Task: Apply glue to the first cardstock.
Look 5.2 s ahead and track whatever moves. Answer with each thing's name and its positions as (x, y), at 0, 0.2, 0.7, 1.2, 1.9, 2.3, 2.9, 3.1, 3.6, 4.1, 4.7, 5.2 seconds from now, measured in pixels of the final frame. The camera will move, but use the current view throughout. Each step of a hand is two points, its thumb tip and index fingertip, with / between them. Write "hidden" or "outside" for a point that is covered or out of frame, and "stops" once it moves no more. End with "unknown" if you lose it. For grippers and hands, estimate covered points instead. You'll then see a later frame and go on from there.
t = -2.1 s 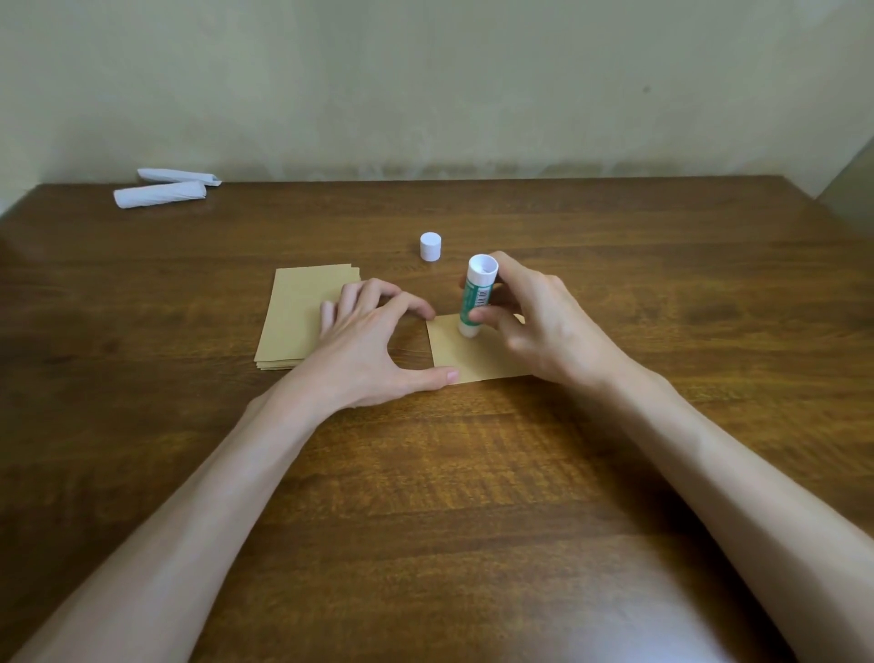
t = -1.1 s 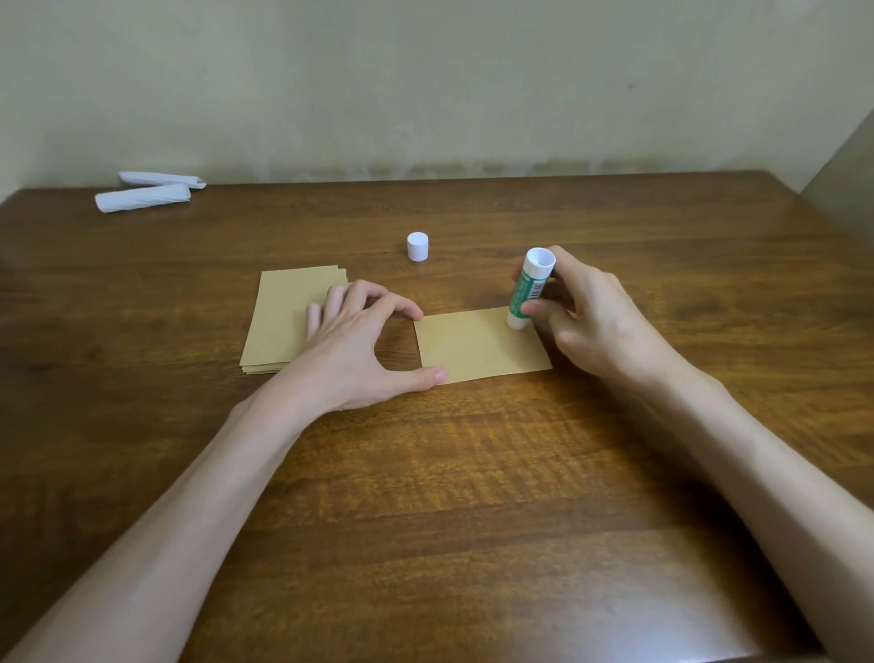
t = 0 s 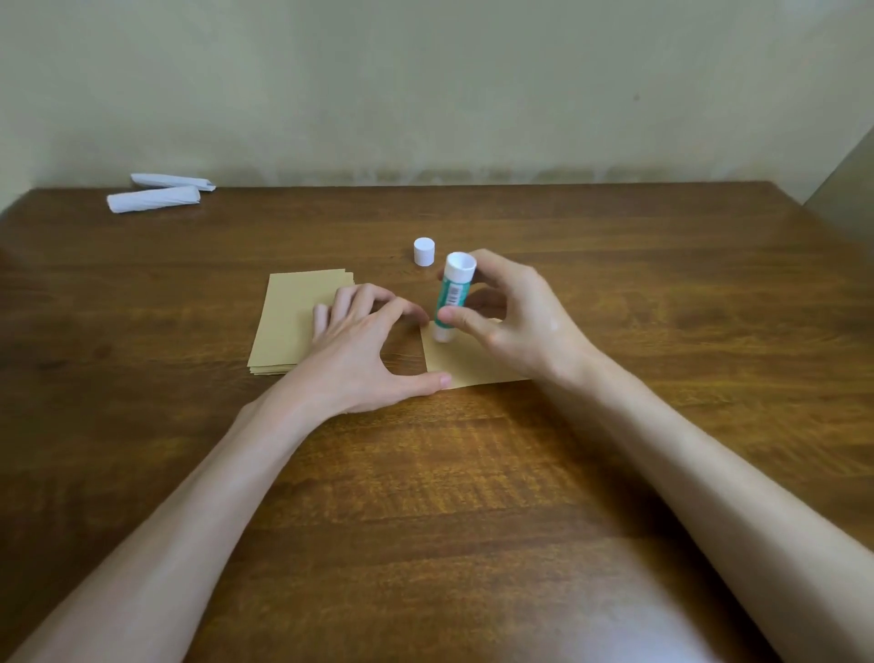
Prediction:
green and white glue stick: (452, 295) (441, 300) (448, 302) (468, 305) (513, 300) (539, 298) (580, 267) (539, 267) (441, 308) (445, 311) (460, 311) (484, 313)
tan cardstock sheet: (475, 357) (470, 359) (471, 359) (479, 355) (487, 350) (485, 349) (490, 343) (486, 348) (466, 364) (467, 362) (476, 362) (486, 359)
right hand: (440, 310)/(446, 282) (421, 322)/(437, 288) (440, 321)/(442, 307) (462, 322)/(465, 310) (503, 314)/(509, 296) (527, 314)/(534, 291) (559, 277)/(567, 267) (520, 282)/(523, 263) (434, 325)/(433, 300) (441, 327)/(442, 315) (451, 329)/(461, 320) (485, 330)/(486, 321)

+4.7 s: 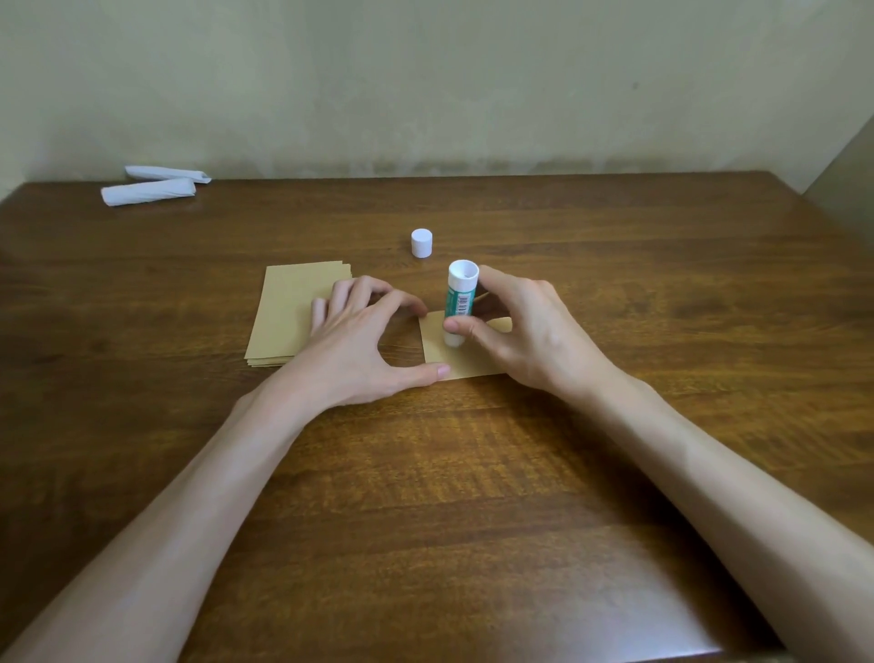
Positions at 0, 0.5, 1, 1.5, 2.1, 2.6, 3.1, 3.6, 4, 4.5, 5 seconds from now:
green and white glue stick: (459, 302) (482, 303) (520, 301) (547, 299) (595, 256) (448, 303) (437, 302) (429, 286) (441, 262) (442, 281) (447, 279)
tan cardstock sheet: (475, 353) (485, 350) (486, 342) (486, 341) (486, 338) (469, 353) (463, 355) (465, 350) (469, 344) stops
left hand: (448, 367)/(426, 307) (448, 366)/(428, 310) (448, 369)/(429, 311) (448, 369)/(429, 312) (449, 368)/(430, 312) (449, 368)/(421, 299) (448, 366)/(418, 298) (449, 368)/(403, 266) (449, 367)/(401, 281) (449, 368)/(426, 311) (448, 367)/(424, 312)
right hand: (450, 319)/(459, 311) (484, 321)/(485, 312) (522, 318)/(516, 302) (546, 317)/(542, 304) (578, 271)/(580, 250) (450, 321)/(445, 302) (426, 322)/(438, 292) (422, 305)/(433, 277) (434, 279)/(447, 258) (433, 300)/(442, 274) (449, 297)/(450, 275)

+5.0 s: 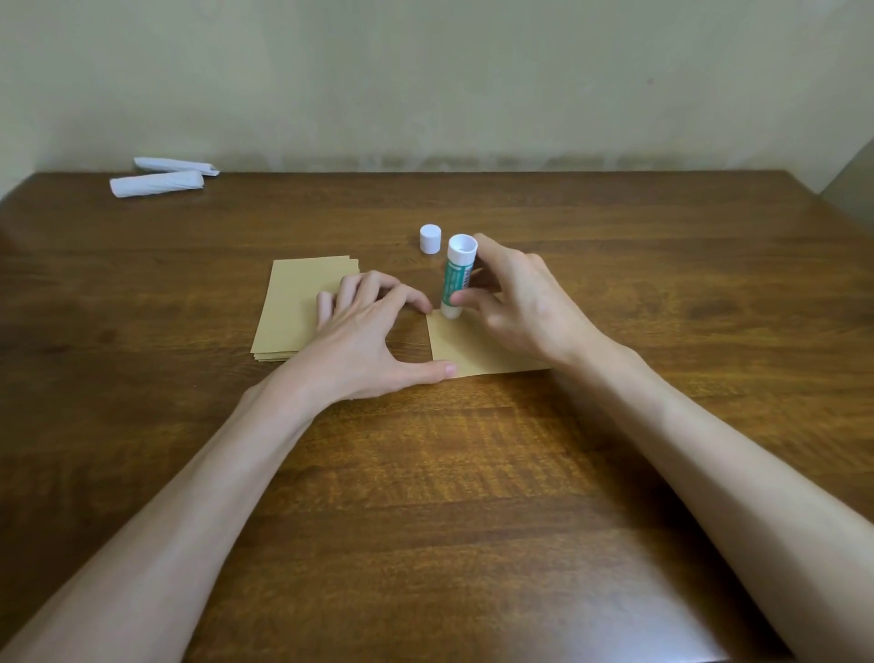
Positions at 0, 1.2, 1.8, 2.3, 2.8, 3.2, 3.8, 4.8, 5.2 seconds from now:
green and white glue stick: (456, 276) (540, 272) (593, 219) (567, 242) (565, 244) (562, 244) (557, 245) (492, 279) (493, 278)
tan cardstock sheet: (482, 343) (493, 339) (485, 328) (477, 331) (482, 337) (442, 373) (487, 372) (496, 363) (495, 362)
left hand: (456, 365)/(433, 309) (456, 368)/(433, 311) (459, 370)/(441, 302) (467, 370)/(459, 277) (484, 363)/(488, 282) (385, 339)/(453, 285) (458, 389)/(462, 336) (471, 366)/(467, 316) (470, 371)/(467, 315)
right hand: (458, 294)/(459, 272) (541, 290)/(541, 268) (577, 239)/(591, 213) (552, 251)/(570, 232) (547, 254)/(565, 235) (546, 256)/(561, 237) (542, 253)/(555, 240) (474, 294)/(486, 275) (492, 295)/(490, 269)

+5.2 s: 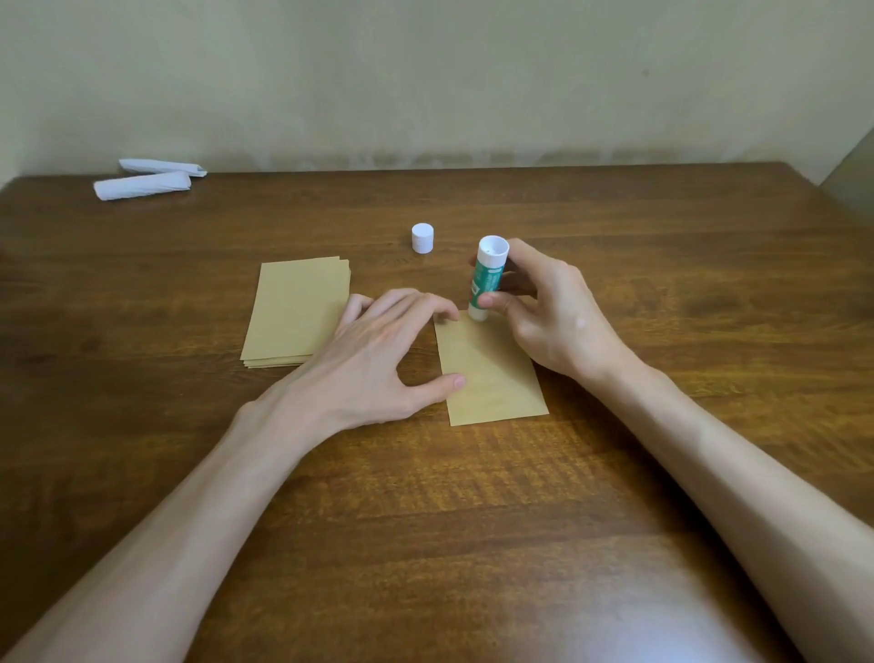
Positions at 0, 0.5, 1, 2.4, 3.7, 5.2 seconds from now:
green and white glue stick: (486, 278) (499, 276) (525, 273) (473, 277) (461, 284) (524, 257)
tan cardstock sheet: (489, 365) (488, 365) (489, 363) (473, 359) stops
left hand: (464, 374)/(460, 317) (463, 375)/(457, 320) (465, 374)/(457, 317) (448, 371)/(442, 305) stops
right hand: (485, 295)/(483, 269) (491, 292)/(500, 271) (516, 289)/(526, 263) (472, 292)/(472, 274) (451, 301)/(461, 279) (506, 269)/(517, 251)

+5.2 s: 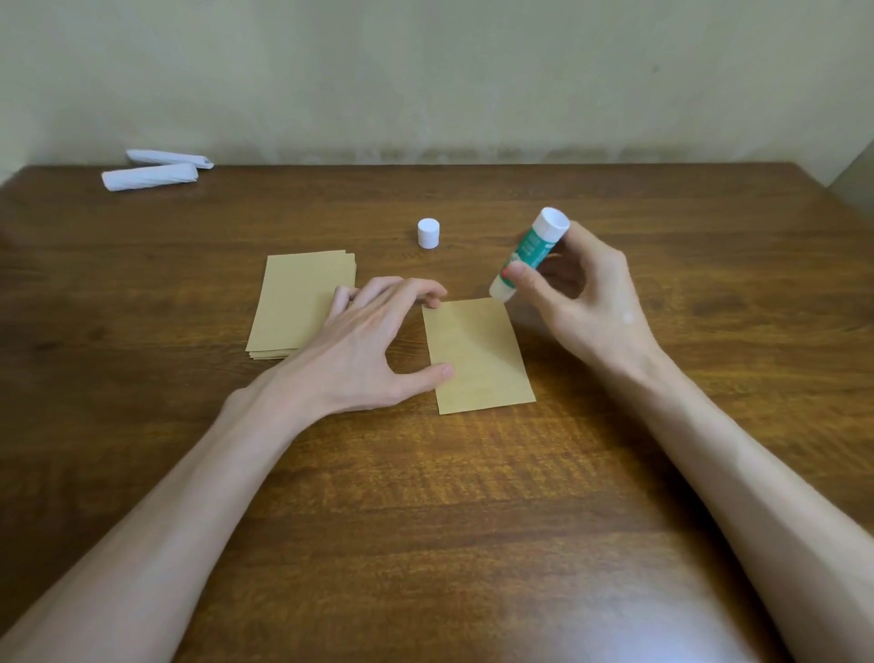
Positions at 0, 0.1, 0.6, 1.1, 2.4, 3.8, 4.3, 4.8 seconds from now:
green and white glue stick: (530, 253) (504, 269) (478, 286) (507, 282) (476, 290) (536, 255) (471, 286) (500, 284)
left hand: (451, 365)/(446, 295) (451, 365)/(446, 293) (450, 365)/(443, 294) (451, 364)/(445, 293) (452, 364)/(444, 291) (449, 361)/(444, 284) stops
right hand: (512, 264)/(524, 246) (490, 281)/(498, 265) (474, 304)/(478, 288) (499, 302)/(508, 280) (458, 309)/(475, 279) (519, 270)/(523, 244) (467, 302)/(470, 281) (490, 299)/(503, 283)

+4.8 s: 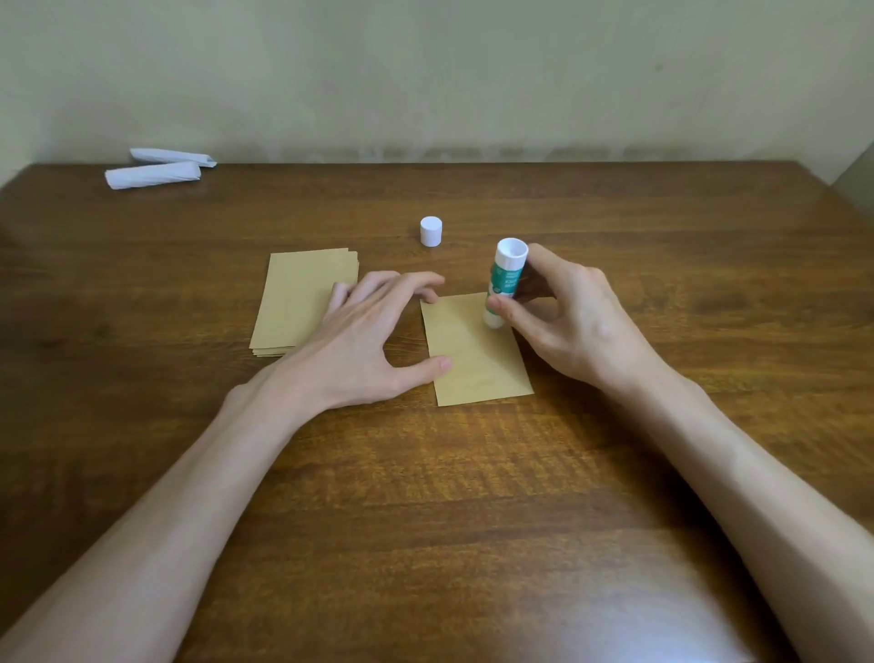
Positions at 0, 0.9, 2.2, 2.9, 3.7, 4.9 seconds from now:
green and white glue stick: (503, 282) (481, 284) (537, 265) (481, 285) (509, 285) (505, 291)
right hand: (493, 296)/(506, 281) (466, 304)/(477, 280) (521, 277)/(527, 261) (469, 303)/(484, 288) (497, 303)/(506, 283) (498, 310)/(504, 286)

